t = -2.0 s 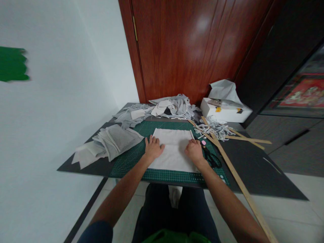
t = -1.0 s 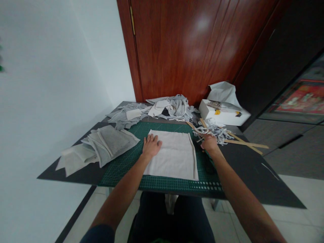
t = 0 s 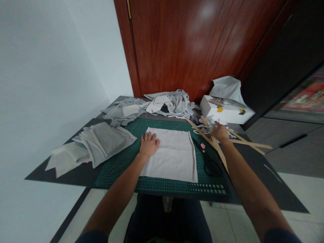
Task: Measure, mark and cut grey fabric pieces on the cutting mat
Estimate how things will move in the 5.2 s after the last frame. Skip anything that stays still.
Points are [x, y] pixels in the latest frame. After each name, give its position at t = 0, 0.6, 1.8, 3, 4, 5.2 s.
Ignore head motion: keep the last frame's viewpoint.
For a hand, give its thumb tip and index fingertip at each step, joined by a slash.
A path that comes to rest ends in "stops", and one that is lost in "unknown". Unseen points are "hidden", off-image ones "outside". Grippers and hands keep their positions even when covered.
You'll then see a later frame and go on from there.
short wooden ruler: [201, 134] [200, 133] [168, 143] [162, 158] stops
left hand: [158, 140]/[155, 135] [158, 140]/[155, 135] [149, 148]/[150, 143] [162, 151]/[165, 143] stops
right hand: [214, 131]/[214, 123] [206, 144]/[204, 138] [179, 152]/[175, 149] [174, 148]/[173, 142] stops

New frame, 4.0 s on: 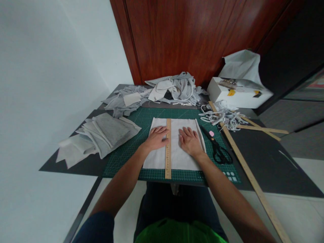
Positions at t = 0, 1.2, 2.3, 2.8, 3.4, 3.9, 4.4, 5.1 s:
short wooden ruler: [169, 146] [169, 146] [166, 145] [182, 142] [177, 146] stops
left hand: [168, 140]/[171, 132] [168, 140]/[171, 132] [158, 145]/[163, 143] [149, 154]/[152, 145] [146, 149]/[148, 143] [146, 147]/[147, 144] stops
right hand: [181, 137]/[179, 130] [181, 137]/[180, 130] [164, 151]/[167, 145] [188, 149]/[184, 144] [186, 152]/[179, 148] [191, 150]/[186, 143] [206, 151]/[200, 142] [209, 151]/[202, 142]

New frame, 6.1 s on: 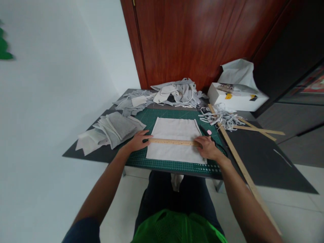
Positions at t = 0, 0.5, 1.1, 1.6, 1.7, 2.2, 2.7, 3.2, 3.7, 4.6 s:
light grey hemmed fabric piece: [176, 138] [176, 138] [176, 138] [176, 138] [176, 138] [176, 138] [176, 138] [176, 138] [176, 138] [173, 132]
short wooden ruler: [176, 142] [173, 142] [173, 142] [173, 141] [173, 141] [173, 141] [173, 146] [175, 150] [173, 152] [173, 146]
left hand: [149, 142]/[152, 137] [145, 143]/[148, 137] [145, 144]/[148, 138] [144, 143]/[148, 136] [148, 140]/[151, 135] [170, 141]/[174, 142] [172, 148]/[174, 150] [158, 148]/[161, 150] [159, 151]/[158, 150] [169, 133]/[167, 126]
right hand: [199, 148]/[193, 142] [195, 146]/[190, 142] [194, 144]/[191, 141] [195, 144]/[192, 140] [196, 144]/[193, 140] [197, 145]/[193, 143] [200, 148]/[196, 147] [203, 153]/[199, 152] [191, 153]/[189, 150] [185, 137]/[184, 131]

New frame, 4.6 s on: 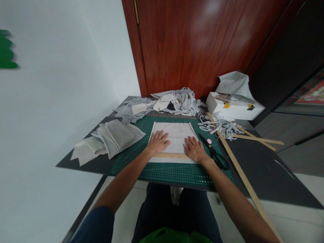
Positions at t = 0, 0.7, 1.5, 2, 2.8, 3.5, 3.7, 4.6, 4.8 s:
light grey hemmed fabric piece: [173, 140] [173, 129] [174, 131] [174, 131] [174, 131] [175, 140] [174, 140] [174, 155] [173, 156]
short wooden ruler: [174, 155] [174, 143] [176, 147] [177, 149] [177, 147] [176, 159] [175, 148] [174, 155] [173, 150]
left hand: [169, 142]/[168, 134] [169, 136]/[170, 131] [167, 155]/[166, 147] [167, 157]/[166, 147] [167, 152]/[166, 146] [158, 158]/[160, 161] [160, 145]/[161, 149] [162, 153]/[162, 146] [164, 149]/[162, 145]
right hand: [186, 146]/[185, 139] [185, 140]/[183, 135] [186, 153]/[182, 146] [186, 156]/[183, 146] [186, 153]/[183, 146] [192, 161]/[190, 165] [191, 150]/[190, 152] [187, 155]/[186, 156] [186, 149]/[187, 152]

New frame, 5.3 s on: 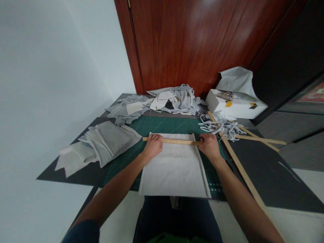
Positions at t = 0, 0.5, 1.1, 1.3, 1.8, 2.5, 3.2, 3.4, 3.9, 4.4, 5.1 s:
pink tailor's chalk: hidden hidden hidden [210, 143] hidden hidden hidden hidden [184, 144] stops
left hand: [161, 142]/[163, 142] [164, 146]/[166, 145] [167, 144]/[168, 144] [168, 145]/[168, 144] [169, 146]/[170, 143] [158, 146]/[155, 144] [155, 143]/[157, 138] [162, 144]/[165, 141] [166, 151]/[166, 138] [162, 146]/[164, 138] [148, 141]/[154, 138]
right hand: [201, 140]/[199, 138] [213, 147]/[211, 143] [209, 143]/[209, 140] [209, 143]/[208, 142] unknown

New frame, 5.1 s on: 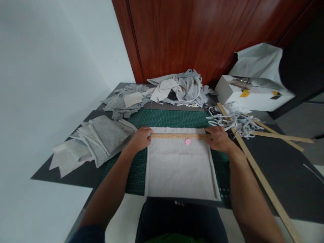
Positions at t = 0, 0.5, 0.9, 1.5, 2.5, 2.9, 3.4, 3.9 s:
short wooden ruler: [180, 136] [180, 136] [182, 135] [181, 134] [179, 131] stops
left hand: [148, 137]/[154, 134] [154, 138]/[156, 136] [156, 137]/[158, 137] [153, 133]/[154, 131] [166, 142]/[164, 132] stops
right hand: [206, 139]/[202, 131] [202, 140]/[196, 133] [208, 139]/[200, 132] [209, 136]/[203, 131] [194, 140]/[188, 135] [193, 139]/[188, 133] [199, 141]/[194, 130] [198, 141]/[194, 130]

